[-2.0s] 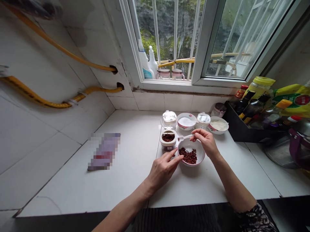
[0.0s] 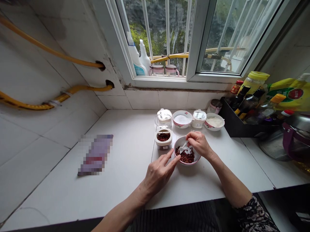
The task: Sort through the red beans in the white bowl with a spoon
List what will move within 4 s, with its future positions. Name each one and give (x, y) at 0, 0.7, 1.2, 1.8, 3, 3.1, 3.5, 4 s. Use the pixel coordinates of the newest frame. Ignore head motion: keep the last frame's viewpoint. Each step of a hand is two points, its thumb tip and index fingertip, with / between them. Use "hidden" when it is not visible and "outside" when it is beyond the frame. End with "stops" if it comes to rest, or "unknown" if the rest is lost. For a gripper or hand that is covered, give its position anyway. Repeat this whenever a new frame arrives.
small white plastic spoon: (185, 146) (185, 143) (177, 132) (187, 140) (180, 131) (176, 131) (182, 134) (184, 145)
right hand: (189, 139)/(186, 142) (191, 137)/(189, 137) (185, 131)/(183, 131) (192, 136)/(188, 139) (187, 129)/(185, 130) (184, 130)/(181, 130) (190, 132)/(186, 134) (189, 138)/(185, 142)

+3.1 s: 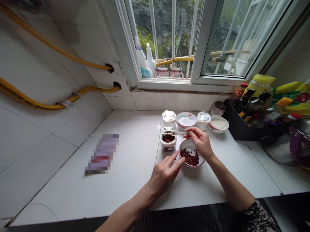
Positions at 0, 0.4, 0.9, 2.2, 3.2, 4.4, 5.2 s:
small white plastic spoon: (181, 133) (188, 135) (188, 146) (191, 145) (184, 136) (189, 145) (190, 145)
right hand: (189, 131)/(186, 132) (195, 134)/(191, 135) (193, 140)/(190, 144) (197, 139)/(193, 142) (193, 136)/(188, 137) (196, 138)/(193, 140) (194, 140)/(191, 143)

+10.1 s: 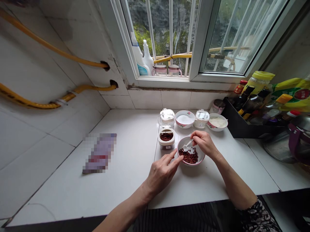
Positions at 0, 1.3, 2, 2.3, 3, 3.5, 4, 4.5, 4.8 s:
small white plastic spoon: (188, 143) (189, 143) (183, 133) (174, 135) (189, 145) (190, 141) (175, 130) (187, 140) (189, 141)
right hand: (194, 138)/(191, 140) (194, 138)/(192, 139) (190, 129)/(188, 130) (181, 137)/(176, 139) (194, 138)/(191, 142) (195, 135)/(193, 137) (183, 130)/(180, 131) (193, 134)/(191, 137) (194, 136)/(190, 139)

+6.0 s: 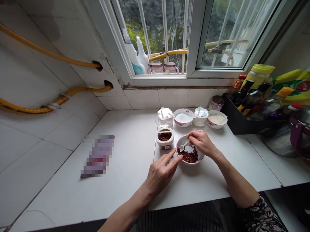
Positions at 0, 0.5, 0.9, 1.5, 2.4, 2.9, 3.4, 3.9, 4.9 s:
small white plastic spoon: (186, 144) (186, 142) (176, 131) (190, 139) (187, 140) (173, 132) (191, 140) (187, 144) (187, 143)
right hand: (190, 137)/(187, 141) (192, 134)/(190, 137) (184, 129)/(181, 130) (196, 133)/(193, 136) (193, 134)/(190, 135) (182, 131)/(178, 131) (197, 132)/(194, 136) (191, 137)/(187, 141) (192, 136)/(188, 140)

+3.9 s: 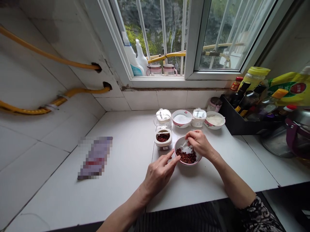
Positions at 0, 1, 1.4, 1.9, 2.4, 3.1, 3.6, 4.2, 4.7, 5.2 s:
small white plastic spoon: (185, 144) (185, 144) (183, 146) (185, 143) (175, 132) (187, 143) (186, 141) (183, 136) (179, 133) (185, 144)
right hand: (189, 138)/(185, 142) (190, 137)/(186, 141) (188, 139)/(185, 143) (190, 137)/(187, 139) (185, 128)/(182, 129) (190, 137)/(187, 140) (192, 135)/(188, 137) (190, 129)/(188, 131) (189, 132)/(183, 134) (189, 139)/(185, 142)

